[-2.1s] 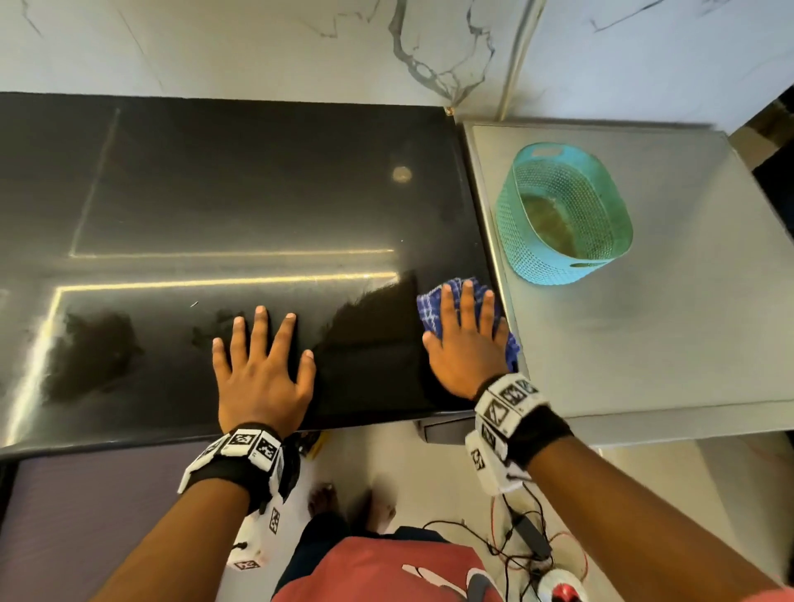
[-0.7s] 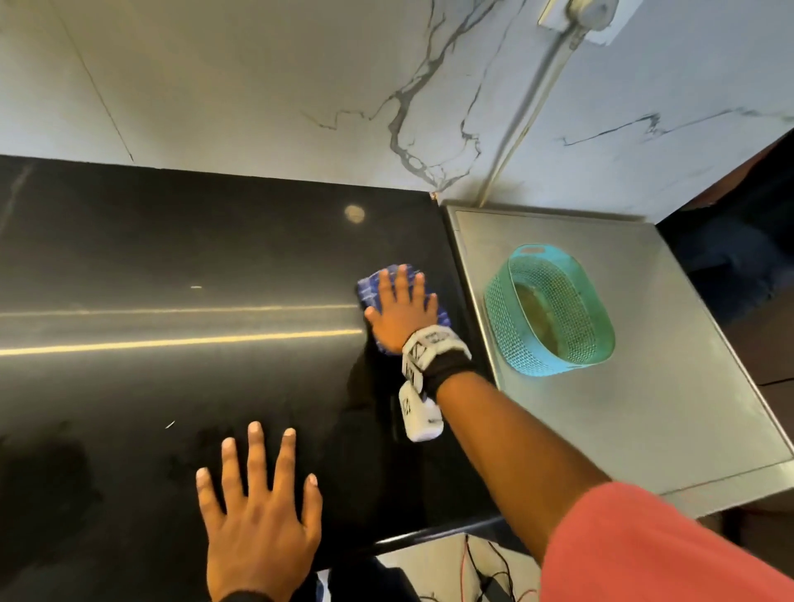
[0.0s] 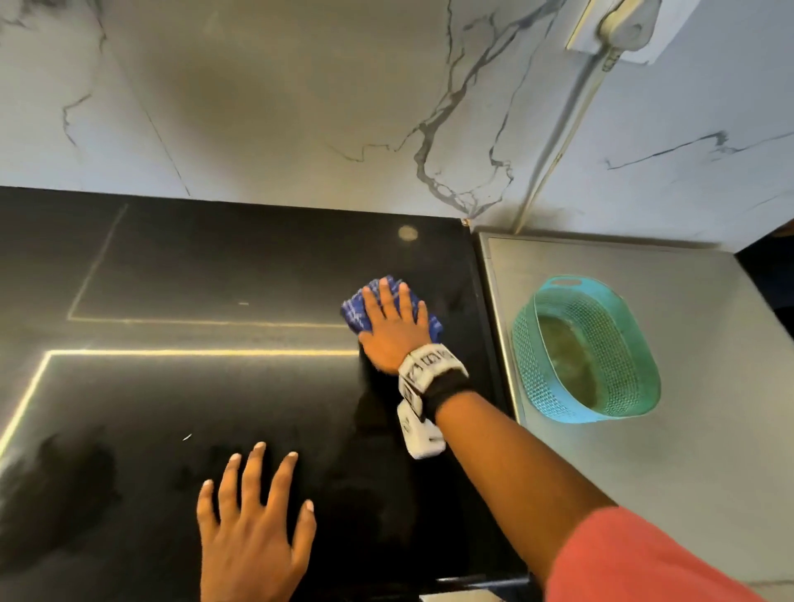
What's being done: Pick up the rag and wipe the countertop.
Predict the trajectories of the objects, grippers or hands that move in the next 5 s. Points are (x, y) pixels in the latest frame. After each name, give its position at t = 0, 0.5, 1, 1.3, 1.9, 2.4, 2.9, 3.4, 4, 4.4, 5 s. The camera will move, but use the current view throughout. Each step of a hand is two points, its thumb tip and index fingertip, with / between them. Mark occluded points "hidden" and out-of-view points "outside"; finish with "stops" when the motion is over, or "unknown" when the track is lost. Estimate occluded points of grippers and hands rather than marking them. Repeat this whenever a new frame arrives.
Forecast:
blue checked rag: (388, 317) (431, 281) (448, 256) (386, 273) (350, 232) (377, 232) (416, 252) (359, 289) (320, 292) (298, 227) (299, 243)
left hand: (309, 495)/(287, 469) (319, 378)/(292, 344) (315, 388)/(291, 359) (315, 385)/(291, 357) (313, 384)/(290, 365) (318, 389)/(292, 359) (317, 393)/(293, 361) (322, 393)/(304, 375) (158, 338)/(150, 311) (166, 346)/(156, 320) (171, 347)/(159, 324)
right hand: (364, 337)/(371, 292) (398, 286)/(415, 254) (414, 260)/(434, 233) (371, 282)/(374, 246) (322, 249)/(334, 214) (336, 238)/(365, 208) (399, 264)/(405, 239) (353, 303)/(362, 269) (316, 300)/(329, 266) (247, 229)/(286, 204) (251, 245)/(282, 221)

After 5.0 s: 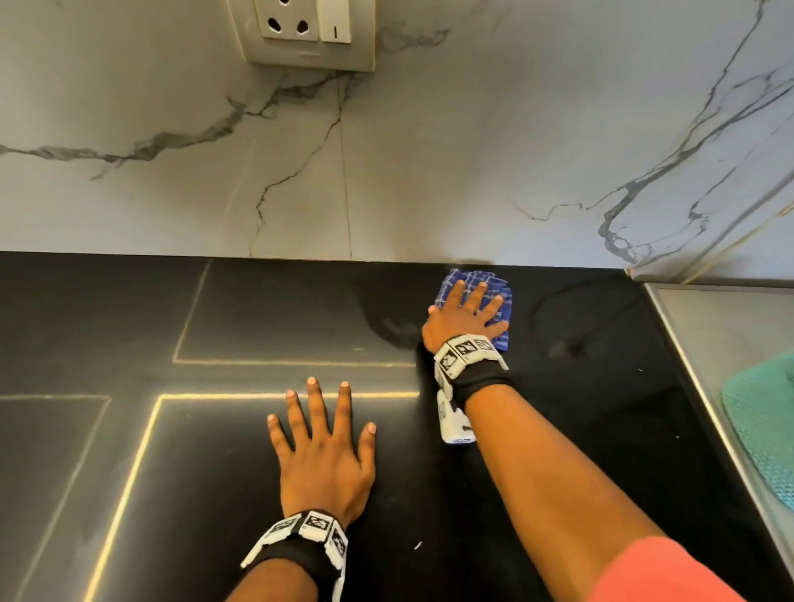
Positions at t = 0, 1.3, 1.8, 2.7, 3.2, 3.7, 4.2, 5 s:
blue checked rag: (474, 308) (529, 398) (616, 468) (441, 551) outside outside outside (448, 572)
left hand: (368, 432)/(341, 401) (362, 426)/(337, 386) (364, 426)/(339, 387) (359, 427)/(337, 388) (362, 425)/(338, 386) (328, 512)/(306, 472) outside outside
right hand: (425, 312)/(450, 283) (482, 407)/(507, 366) (559, 462)/(589, 428) outside/(406, 522) outside/(513, 579) outside outside (405, 600)/(416, 526)

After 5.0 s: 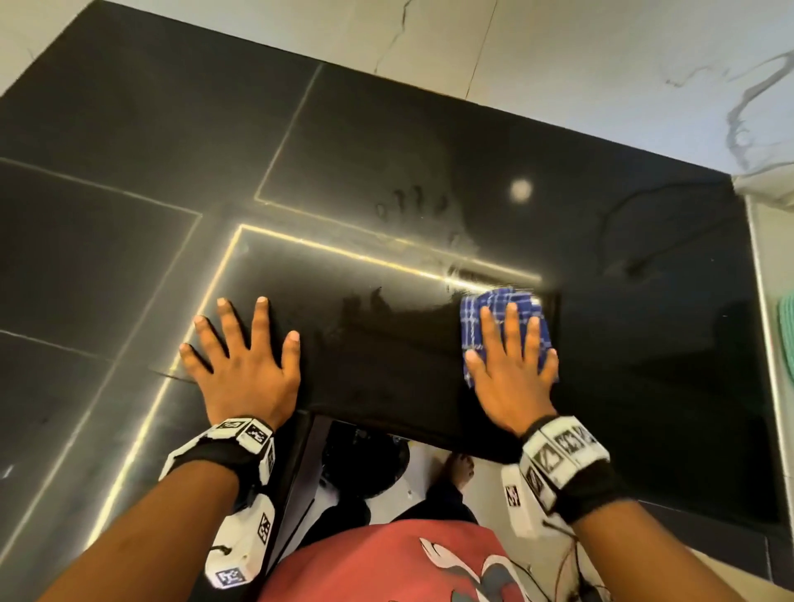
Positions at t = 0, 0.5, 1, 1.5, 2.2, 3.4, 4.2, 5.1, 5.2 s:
blue checked rag: (505, 336) (441, 335) (382, 298) (419, 225) (371, 190) (501, 155) (391, 129) (339, 181) (362, 122)
left hand: (291, 337)/(258, 305) (292, 336)/(259, 305) (289, 339)/(257, 307) (291, 339)/(259, 309) (290, 341)/(258, 314) (231, 252)/(198, 238) (238, 254)/(208, 240) (230, 247)/(198, 226) (234, 249)/(201, 227)
right hand: (467, 345)/(486, 304) (422, 363)/(423, 312) (359, 338)/(360, 285) (372, 244)/(398, 201) (335, 229)/(341, 181) (467, 158)/(491, 138) (376, 148)/(378, 116) (332, 204)/(322, 169) (341, 145)/(341, 115)

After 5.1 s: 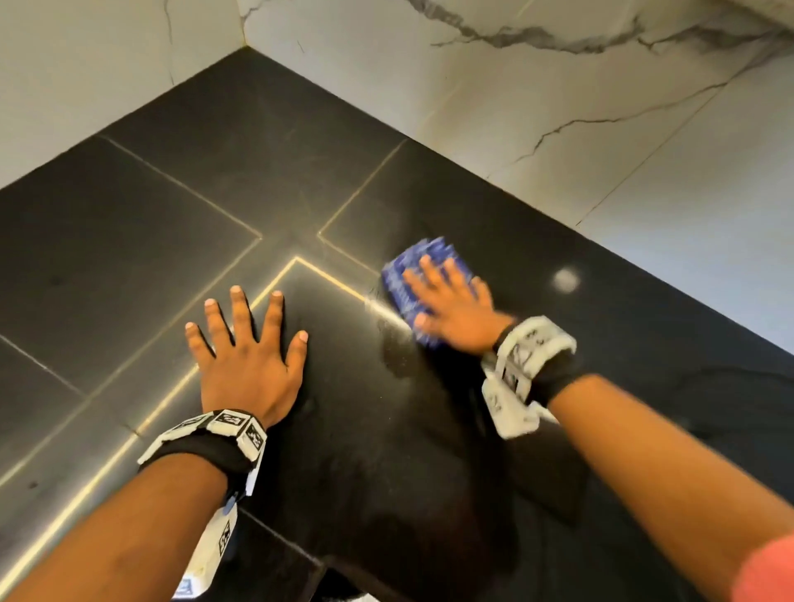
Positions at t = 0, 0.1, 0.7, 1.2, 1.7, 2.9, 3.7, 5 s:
blue checked rag: (427, 287) (465, 229) (389, 435) (340, 457) (301, 387) (285, 353) (350, 289) (355, 262)
left hand: (297, 331)/(271, 295) (300, 332)/(273, 296) (299, 335)/(273, 297) (286, 332)/(271, 297) (196, 592)/(147, 561) (202, 600)/(148, 572) (174, 509)/(124, 491) (204, 285)/(172, 258)
right hand: (414, 310)/(412, 268) (437, 246)/(444, 214) (391, 459)/(370, 403) (329, 530)/(303, 466) (288, 429)/(259, 373) (282, 388)/(245, 347) (327, 332)/(311, 287) (343, 297)/(331, 253)

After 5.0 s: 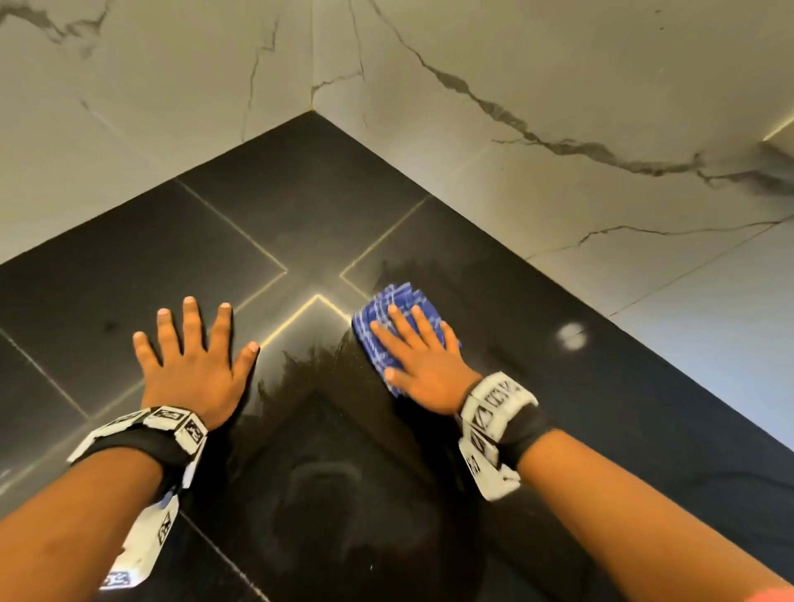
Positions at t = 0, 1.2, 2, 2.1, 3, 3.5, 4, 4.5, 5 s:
blue checked rag: (399, 334) (422, 207) (361, 242) (333, 300) (354, 338) (229, 437) (216, 362) (189, 346) (160, 435)
left hand: (252, 343)/(223, 310) (256, 342)/(229, 317) (253, 335)/(224, 303) (256, 338)/(226, 301) (138, 394)/(113, 359) (58, 488)/(2, 456) stops
right hand: (385, 368)/(377, 322) (405, 223)/(407, 192) (347, 268)/(341, 230) (325, 338)/(312, 291) (338, 374)/(335, 320) (228, 497)/(201, 434) (194, 408)/(181, 353) (169, 385)/(145, 336) (183, 470)/(124, 441)

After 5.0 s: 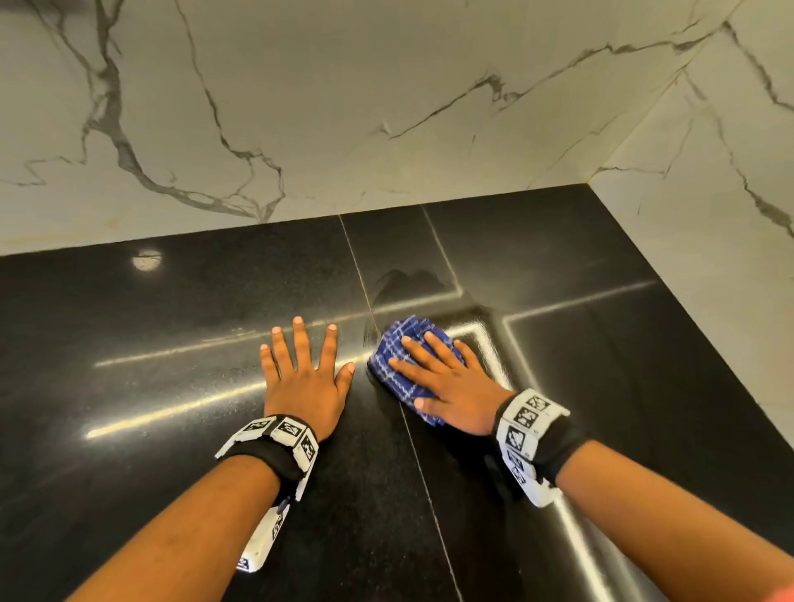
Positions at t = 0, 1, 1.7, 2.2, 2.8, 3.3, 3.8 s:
blue checked rag: (416, 365) (456, 309) (511, 328) (536, 315) (551, 285) (620, 256) (616, 246)
left hand: (349, 363)/(328, 321) (348, 361)/(328, 322) (343, 364)/(323, 325) (445, 274)/(425, 259) (455, 249)/(446, 226) (463, 246)/(449, 228) (454, 249)/(451, 227)
right hand: (417, 397)/(395, 356) (439, 335)/(427, 297) (506, 351)/(497, 312) (524, 339)/(514, 299) (540, 309)/(529, 272) (593, 263)/(599, 238) (597, 254)/(601, 230)

